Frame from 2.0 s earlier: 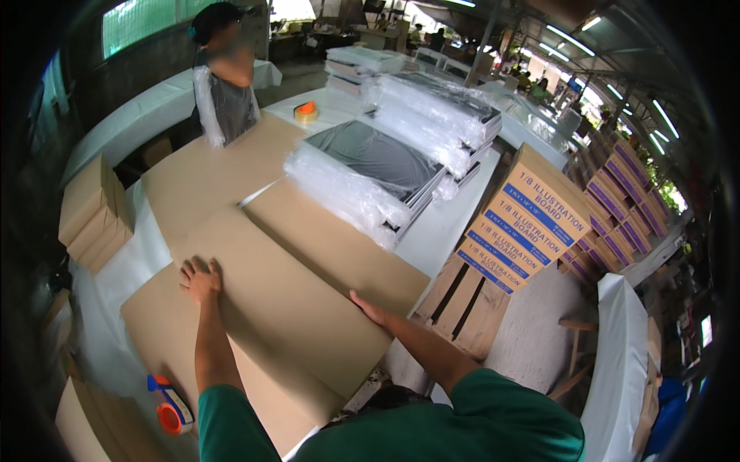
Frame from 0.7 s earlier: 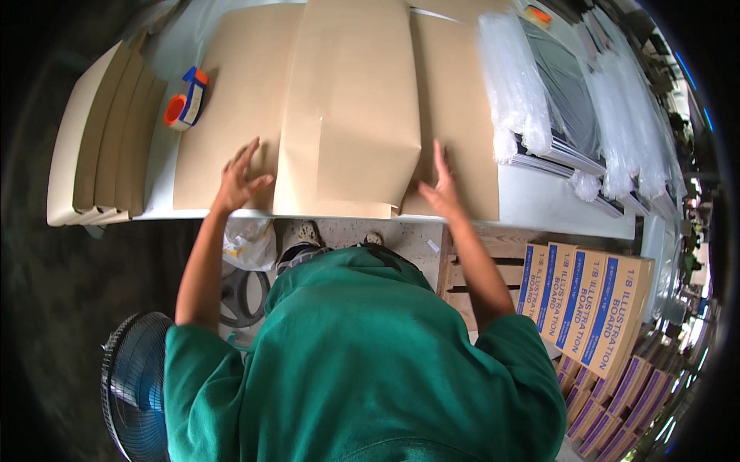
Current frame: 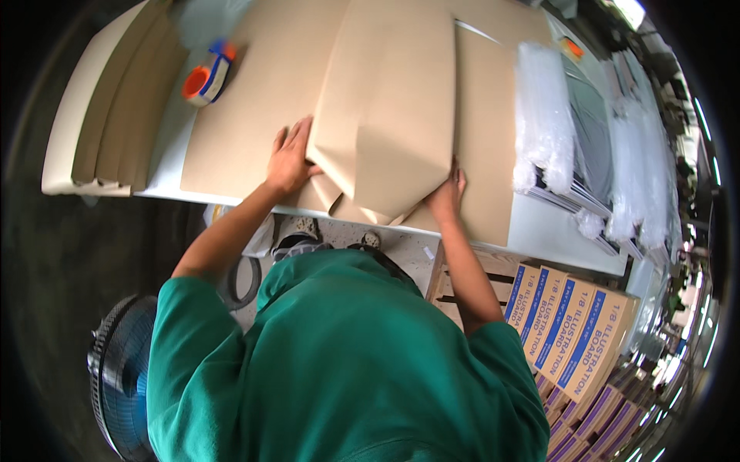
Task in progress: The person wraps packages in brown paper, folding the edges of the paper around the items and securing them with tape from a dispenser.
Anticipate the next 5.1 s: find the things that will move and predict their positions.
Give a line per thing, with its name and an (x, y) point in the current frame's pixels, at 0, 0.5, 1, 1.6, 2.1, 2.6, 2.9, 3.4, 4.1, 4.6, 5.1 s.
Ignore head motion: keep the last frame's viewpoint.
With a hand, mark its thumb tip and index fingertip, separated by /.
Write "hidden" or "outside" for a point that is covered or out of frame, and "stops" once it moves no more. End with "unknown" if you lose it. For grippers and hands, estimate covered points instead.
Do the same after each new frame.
brown paper-wrapped package: (387, 98) (394, 91) (399, 89) (403, 91) (398, 93) (401, 92) (400, 88) (398, 89) (410, 92) (417, 100) (411, 92)
left hand: (321, 170)/(308, 118) (317, 180)/(289, 154) (302, 147)/(315, 164) (336, 210)/(337, 220) (371, 173)/(382, 128) (360, 173)/(373, 136) (384, 183)/(409, 148) (403, 183)/(434, 163) (399, 182)/(426, 157) (358, 216)/(378, 181) (403, 179)/(383, 173)
right hand: (420, 185)/(439, 155) (381, 202)/(422, 186) (431, 176)/(412, 184) (384, 222)/(377, 222) (401, 177)/(438, 134) (407, 187)/(434, 143) (405, 188)/(443, 150) (390, 223)/(436, 197) (395, 198)/(379, 211) (431, 180)/(417, 194) (439, 174)/(432, 179)

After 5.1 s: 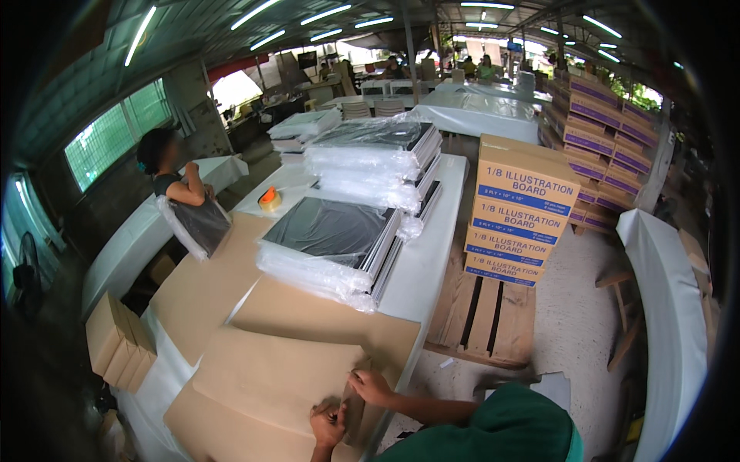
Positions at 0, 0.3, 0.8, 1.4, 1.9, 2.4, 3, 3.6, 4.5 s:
brown paper-wrapped package: (281, 381) (276, 379) (291, 378) (294, 385) (294, 383) (297, 387) (292, 386) (287, 383) (290, 388)
blue and orange tape dispenser: outside outside outside outside outside (335, 353) (338, 376) (328, 399) outside
left hand: (346, 406)/(339, 418) (349, 406)/(349, 404) (332, 413)/(313, 413) outside outside/(188, 459) (336, 351)/(320, 335) (342, 380)/(327, 355) (335, 396)/(323, 382) outside/(307, 441)
right hand: (348, 379)/(354, 382) (345, 396)/(358, 365) (342, 400)/(353, 366) (339, 401)/(351, 366) (335, 403)/(347, 368) (335, 405)/(345, 374) (335, 406)/(351, 371) (340, 408)/(341, 369) (345, 409)/(343, 366)

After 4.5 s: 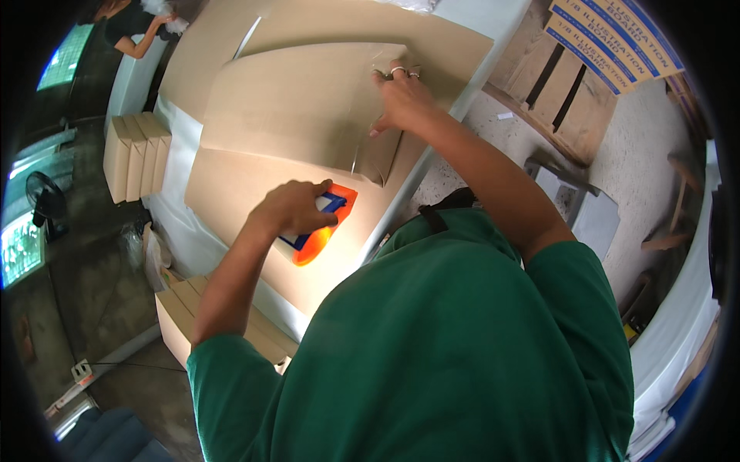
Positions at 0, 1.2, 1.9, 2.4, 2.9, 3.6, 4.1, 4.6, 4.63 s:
brown paper-wrapped package: (304, 110) (302, 106) (320, 76) (322, 96) (312, 125) stops
blue and orange tape dispenser: (320, 222) (250, 277) stops
left hand: (332, 218)/(324, 181) (280, 192)/(279, 199) (328, 74)/(302, 66) (307, 164)/(307, 197) (249, 168)/(244, 167) (285, 180)/(272, 178) (430, 222)/(424, 212) (419, 142)/(408, 140) (418, 140)/(407, 138)
right hand: (377, 135)/(378, 76) (370, 73)/(369, 55) (312, 184)/(296, 182) (290, 76)/(300, 55) (342, 85)/(345, 82) (355, 91)/(348, 72) (453, 155)/(441, 151) (447, 160)/(435, 146) (447, 160)/(435, 145)

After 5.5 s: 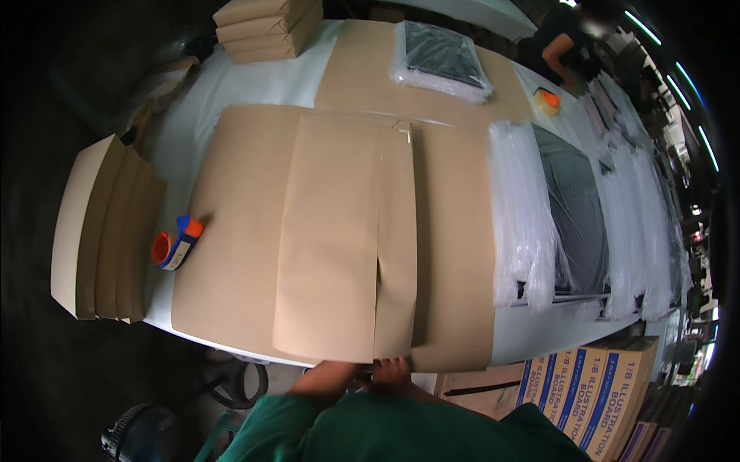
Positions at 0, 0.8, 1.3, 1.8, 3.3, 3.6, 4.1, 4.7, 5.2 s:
brown paper-wrapped package: (349, 231) (367, 234) (361, 225) (358, 255) (354, 242) (354, 244) (354, 246) (360, 256) (357, 241)
left hand: (386, 312)/(381, 304) (339, 364)/(346, 364) (275, 227)/(290, 209) (261, 260)/(288, 241) (302, 295)/(288, 240) (303, 299)/(279, 261) (279, 304)/(293, 310) (298, 343)/(296, 339) (319, 311)/(326, 276)
right hand: (361, 373)/(373, 357) (383, 365)/(389, 357) (424, 247)/(412, 228) (432, 289)/(415, 262) (410, 299)/(429, 261) (405, 303)/(434, 285) (410, 324)/(403, 323) (390, 340)/(392, 337) (372, 319)/(371, 279)

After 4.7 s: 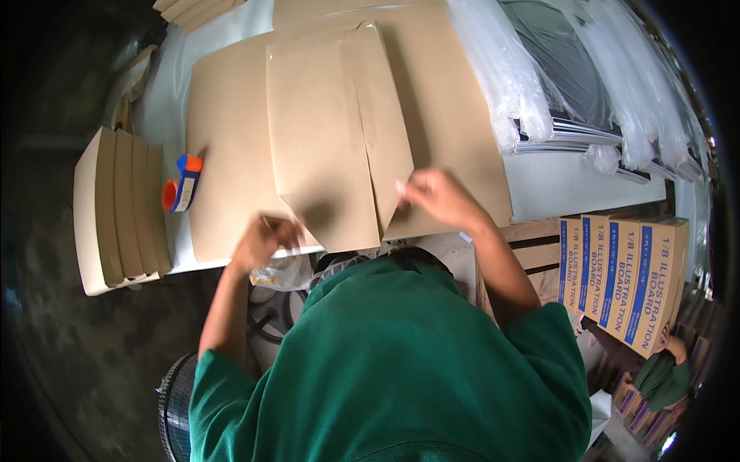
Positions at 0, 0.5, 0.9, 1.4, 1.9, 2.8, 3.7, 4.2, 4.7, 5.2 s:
brown paper-wrapped package: (339, 121) (337, 115) (336, 113) (335, 108) (339, 103) (340, 94) (346, 102) (340, 100) (343, 98) (337, 97)
left hand: (303, 222)/(303, 222) (321, 192)/(316, 153) (326, 186)/(320, 151) (376, 182)/(352, 149) (364, 225)/(348, 236) (348, 181)/(356, 144) (351, 160)/(359, 141) (350, 160)/(363, 140) (357, 166)/(367, 143) (355, 170)/(368, 146)
right hand: (390, 194)/(394, 195) (375, 188)/(359, 144) (376, 181)/(369, 142) (380, 192)/(406, 143) (380, 184)/(407, 139) (378, 182)/(405, 138) (357, 205)/(363, 200) (350, 189)/(341, 199) (391, 159)/(386, 163) (358, 205)/(351, 209)

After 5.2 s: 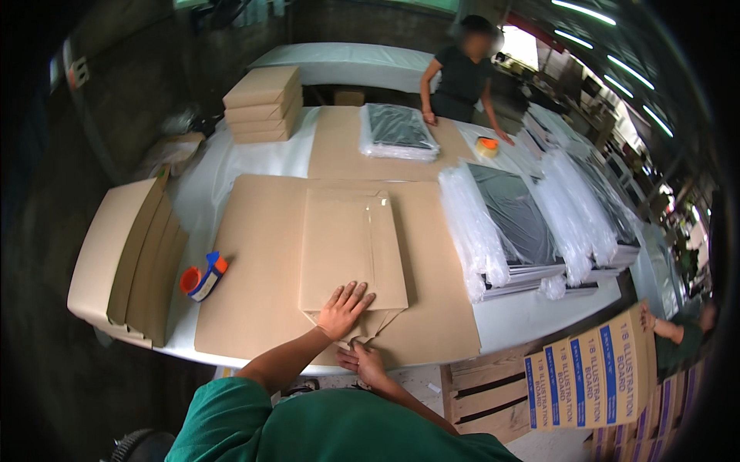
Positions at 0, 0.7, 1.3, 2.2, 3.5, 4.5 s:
brown paper-wrapped package: (351, 252) (365, 258) (370, 258) (366, 256) (369, 272) (364, 256)
blue and orange tape dispenser: (203, 277) (203, 277) (203, 277) (203, 277) (288, 234) (366, 296)
left hand: (358, 311)/(372, 293) (341, 335)/(355, 311) (373, 314)/(363, 311) (376, 301)/(366, 289) (290, 249)/(287, 210) (374, 303)/(385, 286)
right hand: (353, 341)/(345, 345) (389, 310)/(381, 327) (382, 309)/(383, 314) (362, 320)/(384, 303) (357, 308)/(369, 296) (361, 312)/(385, 306)

